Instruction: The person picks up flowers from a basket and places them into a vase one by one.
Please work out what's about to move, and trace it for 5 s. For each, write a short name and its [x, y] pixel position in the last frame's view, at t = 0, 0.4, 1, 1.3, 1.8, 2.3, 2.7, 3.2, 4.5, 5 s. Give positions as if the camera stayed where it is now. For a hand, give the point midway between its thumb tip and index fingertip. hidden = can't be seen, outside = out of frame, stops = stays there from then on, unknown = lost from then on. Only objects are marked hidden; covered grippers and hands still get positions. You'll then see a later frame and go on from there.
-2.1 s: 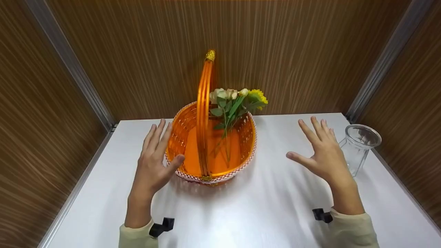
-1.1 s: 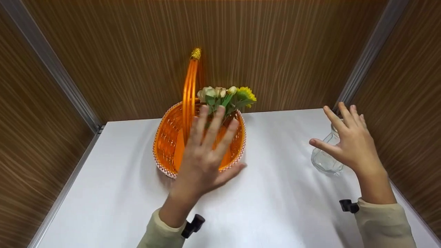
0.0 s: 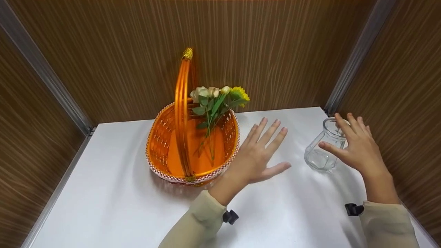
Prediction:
clear glass vase: [327, 145] [327, 145] [327, 145] [327, 145] [327, 145] [327, 145] [329, 145] [326, 146] [315, 145] [305, 143]
left hand: [291, 145] [302, 146] [316, 147] [318, 142] unknown
right hand: [332, 128] [342, 132] [349, 133] [348, 130] stops

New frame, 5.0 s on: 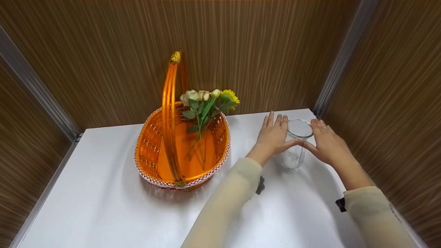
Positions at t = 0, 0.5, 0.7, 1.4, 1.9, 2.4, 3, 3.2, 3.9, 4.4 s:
clear glass vase: [294, 144] [285, 142] [283, 141] [272, 139] [267, 139] [261, 138] [257, 136] stops

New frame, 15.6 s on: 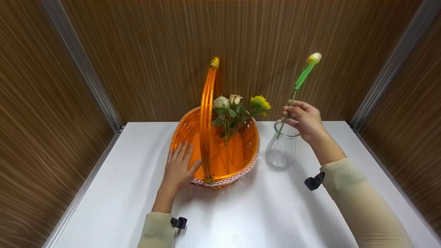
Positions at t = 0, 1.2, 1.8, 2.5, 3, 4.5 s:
pale yellow tulip: [296, 91] [302, 90] [289, 99] [285, 106] [284, 112] [286, 119]
right hand: [291, 104] [296, 109] [291, 112] [287, 112] [288, 118] [291, 116]

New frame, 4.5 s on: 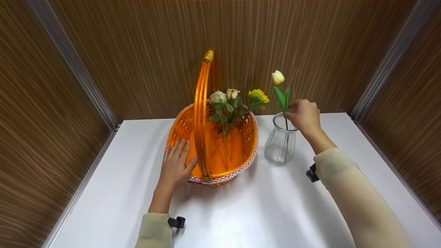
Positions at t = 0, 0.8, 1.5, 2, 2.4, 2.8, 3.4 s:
right hand: [290, 110] [259, 112] [244, 117] [245, 116] [244, 118] stops

